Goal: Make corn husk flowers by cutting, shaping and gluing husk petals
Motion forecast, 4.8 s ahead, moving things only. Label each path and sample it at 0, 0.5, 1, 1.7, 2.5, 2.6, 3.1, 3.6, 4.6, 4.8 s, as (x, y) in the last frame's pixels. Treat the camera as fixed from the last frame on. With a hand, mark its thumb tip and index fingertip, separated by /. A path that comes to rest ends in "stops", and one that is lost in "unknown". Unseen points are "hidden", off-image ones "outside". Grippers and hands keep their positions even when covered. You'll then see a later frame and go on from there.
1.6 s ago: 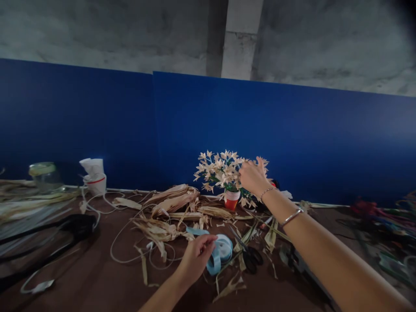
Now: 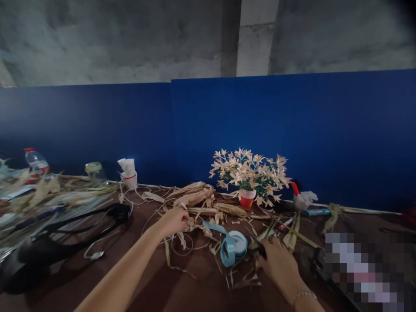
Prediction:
black-handled scissors: (259, 246) (260, 244) (260, 230) (244, 260) (245, 254) (246, 253) (255, 248) (250, 241) (241, 254) (232, 257)
pale corn husk strip: hidden (188, 213) (195, 226) (210, 253) (218, 245) (229, 240) (236, 234) (227, 231) (211, 220) (209, 220)
right hand: (264, 254)/(261, 246) (268, 252)/(263, 243) (267, 231)/(256, 227) (237, 268)/(234, 253) (235, 256)/(236, 252) (236, 255)/(235, 242) (253, 248)/(249, 236) (239, 245)/(243, 237) (232, 255)/(233, 253) (226, 264)/(227, 264)

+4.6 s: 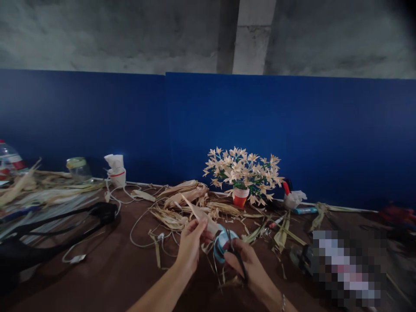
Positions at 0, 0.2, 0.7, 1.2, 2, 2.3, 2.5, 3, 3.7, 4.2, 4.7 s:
black-handled scissors: (234, 253) (225, 257) (225, 254) (224, 252) (227, 256) (226, 257) (227, 258) (228, 258) stops
pale corn husk strip: (203, 219) (202, 220) (206, 221) (205, 220) (208, 222) (210, 222) (210, 223) (211, 224) (209, 222) stops
left hand: (208, 220)/(208, 226) (206, 218)/(204, 226) (211, 222)/(211, 229) (212, 221)/(211, 228) (209, 220)/(214, 229) (211, 221)/(216, 231) (211, 222)/(215, 233) (212, 227)/(210, 232) (210, 221)/(208, 225) stops
right hand: (225, 254)/(226, 252) (219, 264)/(219, 264) (216, 264)/(219, 265) (217, 262)/(220, 265) (221, 271)/(225, 269) (222, 271)/(226, 272) (223, 271)/(227, 273) stops

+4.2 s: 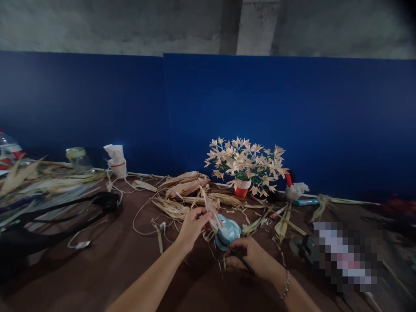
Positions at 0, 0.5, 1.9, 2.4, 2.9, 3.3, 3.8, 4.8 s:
black-handled scissors: (231, 249) (232, 248) (230, 246) (229, 245) (238, 242) (234, 246) stops
left hand: (214, 213)/(214, 216) (213, 213)/(213, 215) (212, 214)/(210, 215) (211, 214)/(209, 216) (207, 209)/(206, 210) (214, 216)/(212, 219) (215, 219)/(213, 222) (213, 215)/(213, 218)
right hand: (226, 261)/(228, 260) (227, 260)/(230, 261) (222, 254)/(226, 254) (223, 254)/(226, 253) (235, 254)/(236, 254) (232, 258)/(233, 259) (233, 261)/(234, 262) (224, 254)/(227, 254)

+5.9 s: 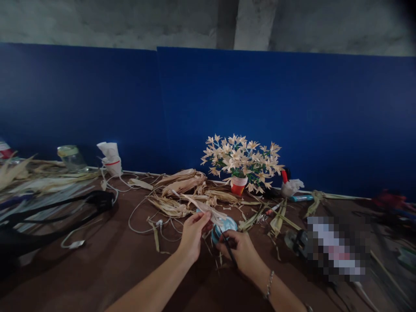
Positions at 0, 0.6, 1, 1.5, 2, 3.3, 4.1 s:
black-handled scissors: (226, 242) (244, 227) (239, 225) (237, 226) (242, 224) (227, 237) (224, 239)
pale corn husk strip: (205, 211) (211, 211) (218, 219) (212, 216) (205, 206) (201, 203) (202, 206)
light blue ribbon spool: (225, 231) (225, 231) (225, 231) (225, 231) (225, 231) (226, 213) (226, 213)
left hand: (211, 214)/(209, 218) (211, 213)/(208, 216) (222, 225)/(221, 226) (213, 215)/(212, 216) (211, 212)/(210, 214) (207, 209)/(204, 211) (210, 213)/(207, 215)
right hand: (218, 248)/(221, 248) (236, 229)/(230, 220) (228, 231)/(229, 220) (225, 233)/(229, 222) (245, 230)/(238, 217) (220, 238)/(216, 239) (216, 245)/(214, 242)

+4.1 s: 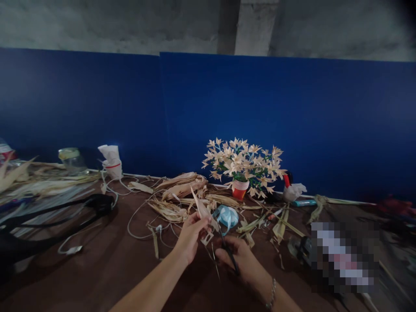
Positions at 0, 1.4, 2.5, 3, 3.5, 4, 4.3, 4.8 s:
right hand: (217, 252)/(215, 248) (218, 252)/(218, 253) (221, 261)/(221, 261) (220, 263)/(220, 260) (219, 264)/(220, 261) (220, 262)/(222, 263) (220, 261)/(223, 263) (220, 259)/(222, 260)

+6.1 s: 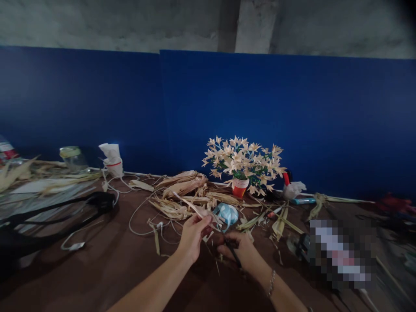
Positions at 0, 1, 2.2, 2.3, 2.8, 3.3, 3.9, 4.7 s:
black-handled scissors: (228, 244) (233, 232) (227, 244) (227, 242) (232, 239) (233, 243) (238, 232) (240, 229)
pale corn husk strip: (200, 212) (201, 211) (205, 218) (206, 220) (206, 218) (219, 231) (214, 224) (216, 223)
left hand: (211, 217)/(210, 217) (209, 214)/(207, 214) (214, 218)/(214, 222) (216, 220)/(216, 223) (215, 219)/(215, 221) (223, 227)/(226, 233) (227, 229)/(228, 232) (220, 223)/(220, 226)
right hand: (218, 250)/(219, 247) (223, 236)/(225, 232) (215, 247)/(215, 243) (215, 246)/(215, 242) (220, 239)/(222, 236) (232, 242)/(225, 228) (225, 234)/(231, 222) (228, 231)/(231, 224)

